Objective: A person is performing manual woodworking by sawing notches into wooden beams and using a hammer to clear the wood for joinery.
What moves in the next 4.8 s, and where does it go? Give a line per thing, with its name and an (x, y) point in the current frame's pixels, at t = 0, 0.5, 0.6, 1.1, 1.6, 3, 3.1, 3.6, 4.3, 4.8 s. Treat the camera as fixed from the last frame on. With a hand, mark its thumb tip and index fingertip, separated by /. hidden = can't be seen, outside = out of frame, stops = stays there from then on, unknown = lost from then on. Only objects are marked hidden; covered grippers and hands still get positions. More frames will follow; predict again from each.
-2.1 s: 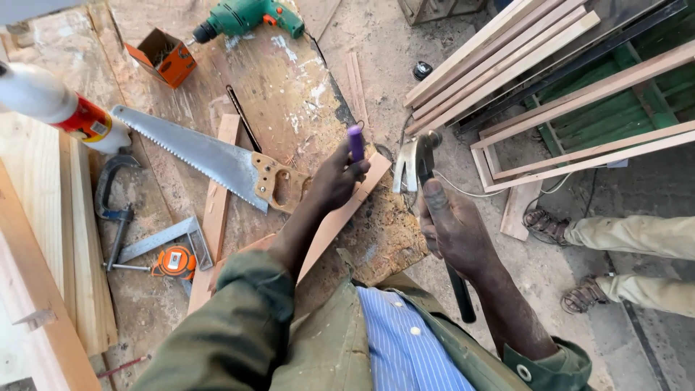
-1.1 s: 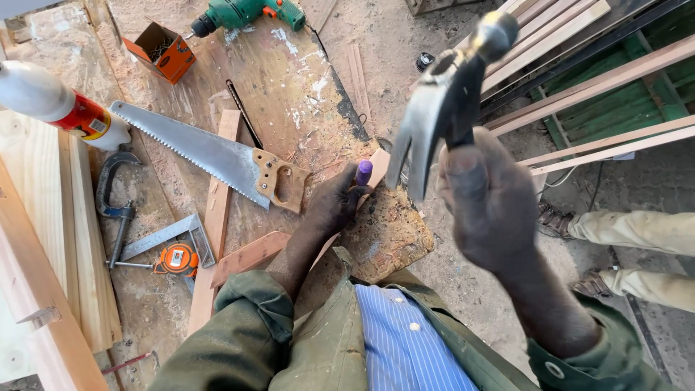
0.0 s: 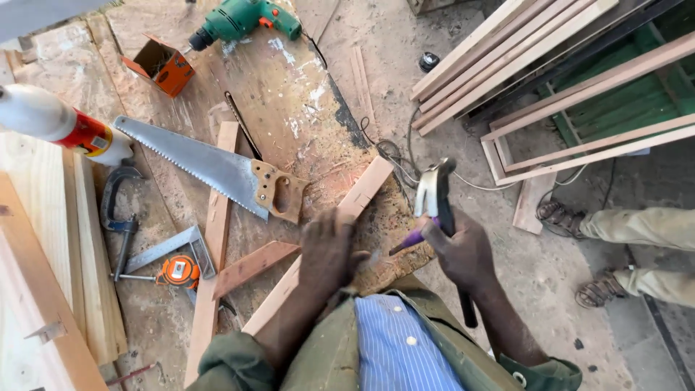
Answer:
claw hammer: (448, 228) (476, 222) (474, 222) (450, 212) (446, 202) (485, 180) (543, 113) (449, 187) (460, 209) (478, 149)
purple-handled chisel: (410, 240) (427, 232) (425, 234) (406, 226) (361, 162) (386, 157) (384, 155) (379, 153) (372, 150) (378, 154)
pale wooden beam with marked notches: (309, 255) (330, 259) (328, 255) (332, 240) (340, 233) stops
left hand: (375, 258)/(358, 220) (356, 241)/(347, 221) (344, 227)/(343, 208) (361, 228)/(345, 197) (386, 177)/(375, 172) (395, 171)/(384, 157) (390, 170)/(383, 154) (414, 152)/(404, 149) (381, 163)/(370, 154) (388, 168)/(377, 161)
right hand: (413, 220)/(421, 229) (438, 213)/(445, 217) (436, 212)/(443, 214) (411, 204)/(419, 205) (418, 192)/(414, 190) (490, 158)/(459, 180) (541, 128)/(504, 144) (440, 152)/(430, 189) (456, 179)/(443, 210) (479, 135)/(454, 169)

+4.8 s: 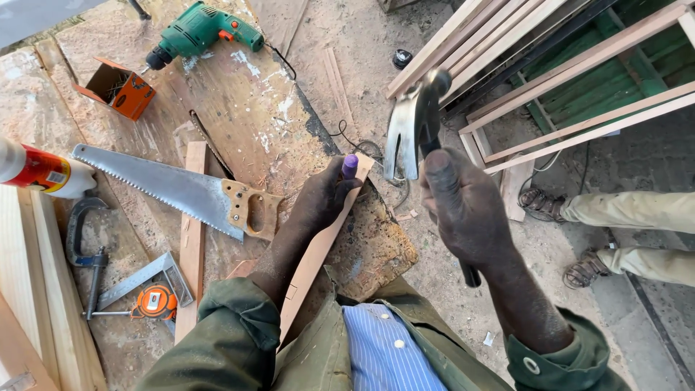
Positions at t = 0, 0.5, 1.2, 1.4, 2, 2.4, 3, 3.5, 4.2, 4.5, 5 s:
claw hammer: (440, 168) (404, 192) (433, 240) (380, 283) (395, 284) (407, 285) (320, 284) (211, 298) (211, 298) (211, 298) (271, 253)
purple-handled chisel: (349, 171) (356, 171) (366, 172) (394, 184) (335, 162) (323, 193) (188, 215) (163, 266) (262, 259) (330, 257) (432, 294)
left hand: (360, 183)/(349, 177) (362, 189)/(361, 168) (384, 179)/(372, 172) (395, 190)/(384, 198) (352, 163)/(345, 156) (352, 186)/(332, 202) (202, 215)/(206, 196) (135, 258)/(161, 248) (264, 276)/(252, 250) (319, 287)/(315, 252) (278, 256)/(284, 248)
right hand: (439, 156)/(419, 188) (392, 192)/(395, 191) (420, 215)/(420, 254) (368, 281)/(377, 281) (382, 289)/(380, 289) (402, 279)/(402, 296) (319, 289)/(333, 287) (222, 259)/(227, 261) (290, 251)/(283, 238) (369, 235)/(345, 246) (429, 276)/(428, 263)

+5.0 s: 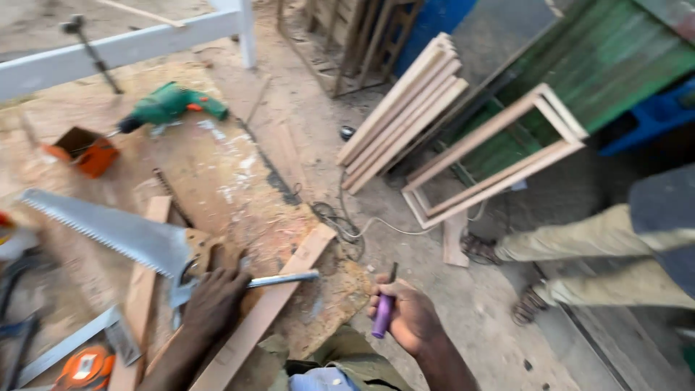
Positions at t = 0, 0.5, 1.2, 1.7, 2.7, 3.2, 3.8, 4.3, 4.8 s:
claw hammer: (233, 286) (68, 337) (62, 337) stops
purple-handled chisel: (386, 304) (388, 272) (367, 271) (367, 276) (405, 301) (483, 268) outside (592, 242) (484, 288)
pale wooden beam with marked notches: (264, 312) (264, 312) (264, 312) (264, 312) (257, 314) (302, 286) (295, 310) stops
hand saw with wooden handle: (136, 239) (136, 239) (134, 235) (93, 228) (109, 243) stops
green angle grinder: hidden hidden hidden hidden hidden outside outside (629, 200) (505, 203)
narrow flat wooden plank: (139, 295) (139, 295) (139, 295) (97, 298) (173, 304) stops
left hand: (239, 294)/(245, 285) (102, 326)/(95, 329) (217, 274)/(213, 260) (176, 261)/(158, 260) (294, 323)/(296, 321) (330, 328)/(334, 325) (429, 322)/(427, 321) (551, 280)/(520, 246) (447, 203)/(448, 191)
right hand: (381, 287)/(379, 278) (381, 262)/(374, 253) (357, 259)/(347, 249) (347, 259)/(345, 255) (394, 274)/(384, 274) (470, 270)/(453, 260) outside (623, 191)/(614, 195) (479, 244)/(455, 264)

